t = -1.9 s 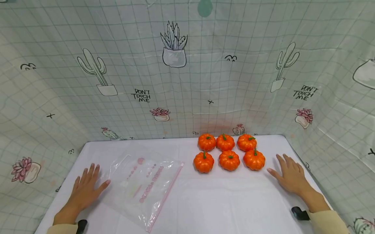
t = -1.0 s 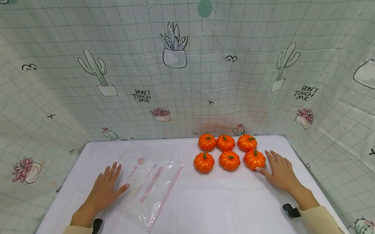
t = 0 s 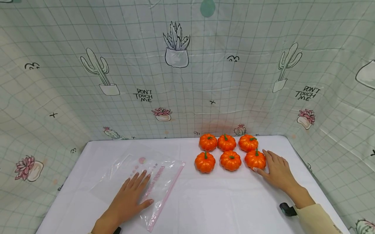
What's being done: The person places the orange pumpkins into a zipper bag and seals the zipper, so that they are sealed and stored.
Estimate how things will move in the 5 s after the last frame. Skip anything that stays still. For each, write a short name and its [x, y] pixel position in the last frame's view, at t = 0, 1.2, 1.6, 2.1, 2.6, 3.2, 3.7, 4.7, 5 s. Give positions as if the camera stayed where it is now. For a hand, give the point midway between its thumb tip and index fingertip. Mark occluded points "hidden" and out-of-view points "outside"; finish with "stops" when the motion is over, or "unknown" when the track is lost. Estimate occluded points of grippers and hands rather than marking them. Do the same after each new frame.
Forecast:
clear zipper bag with pink seal: [143, 184] [143, 183] [143, 181] [142, 179] [141, 178] [141, 177] stops
left hand: [154, 186] [164, 204] [164, 202] [162, 200] [160, 198] [159, 196] [159, 199] [161, 192] [161, 192]

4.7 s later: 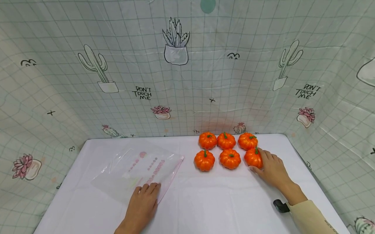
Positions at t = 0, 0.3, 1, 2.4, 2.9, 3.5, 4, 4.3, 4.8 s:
small orange pumpkin: [254, 158] [254, 158] [255, 158] [242, 165] [224, 171] [205, 179] [190, 180] [182, 182] [172, 186]

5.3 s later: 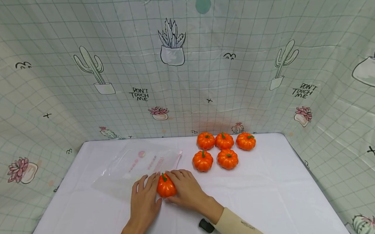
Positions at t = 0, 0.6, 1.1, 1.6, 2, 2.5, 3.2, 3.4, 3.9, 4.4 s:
small orange pumpkin: [167, 187] [163, 187] [163, 186] [161, 185] [160, 184] [151, 180] stops
right hand: [168, 184] [164, 184] [166, 183] [165, 182] [167, 180] [162, 179] [189, 176] [199, 174] [221, 164] [230, 159]

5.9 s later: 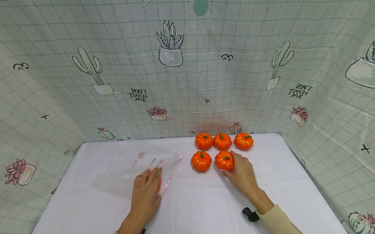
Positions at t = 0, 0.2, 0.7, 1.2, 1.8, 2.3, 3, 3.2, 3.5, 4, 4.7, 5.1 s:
small orange pumpkin: [150, 180] [150, 180] [150, 180] [150, 180] [150, 180] [150, 180] [147, 180] [145, 180] [142, 180] [142, 180] [136, 179] [136, 179]
small orange pumpkin: [224, 161] [223, 162] [212, 167] [196, 176] [180, 185] [173, 187] [167, 185] [166, 185] [164, 184] [165, 184] [159, 184] [159, 184]
right hand: [228, 161] [226, 162] [214, 167] [199, 176] [183, 183] [176, 184] [169, 182] [167, 182] [165, 181] [174, 182] [166, 181] [168, 182]

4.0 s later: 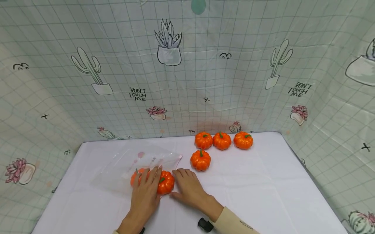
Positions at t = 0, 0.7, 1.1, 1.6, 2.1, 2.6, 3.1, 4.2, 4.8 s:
small orange pumpkin: [141, 179] [136, 178] [136, 178] [133, 177] [134, 177] [130, 176] stops
small orange pumpkin: [164, 183] [159, 183] [159, 183] [154, 180] [154, 180] [151, 179] stops
right hand: [173, 181] [166, 180] [168, 181] [164, 180] [166, 181] [163, 177] [166, 178] [202, 164] [205, 161]

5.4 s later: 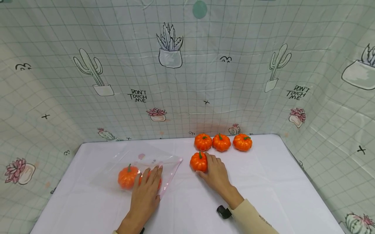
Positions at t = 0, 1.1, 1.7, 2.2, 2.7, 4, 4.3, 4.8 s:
small orange pumpkin: [129, 178] [129, 178] [129, 178] [126, 177] [123, 176] [119, 173] [118, 172] [116, 170]
small orange pumpkin: [151, 179] [151, 179] [151, 179] [147, 180] [143, 180] [137, 181] [136, 181] [132, 180]
small orange pumpkin: [199, 162] [177, 181] [170, 184] [168, 183] [165, 182] [161, 183] [158, 183] [155, 181]
right hand: [203, 162] [181, 180] [174, 182] [170, 181] [167, 180] [168, 181] [166, 180] [164, 180]

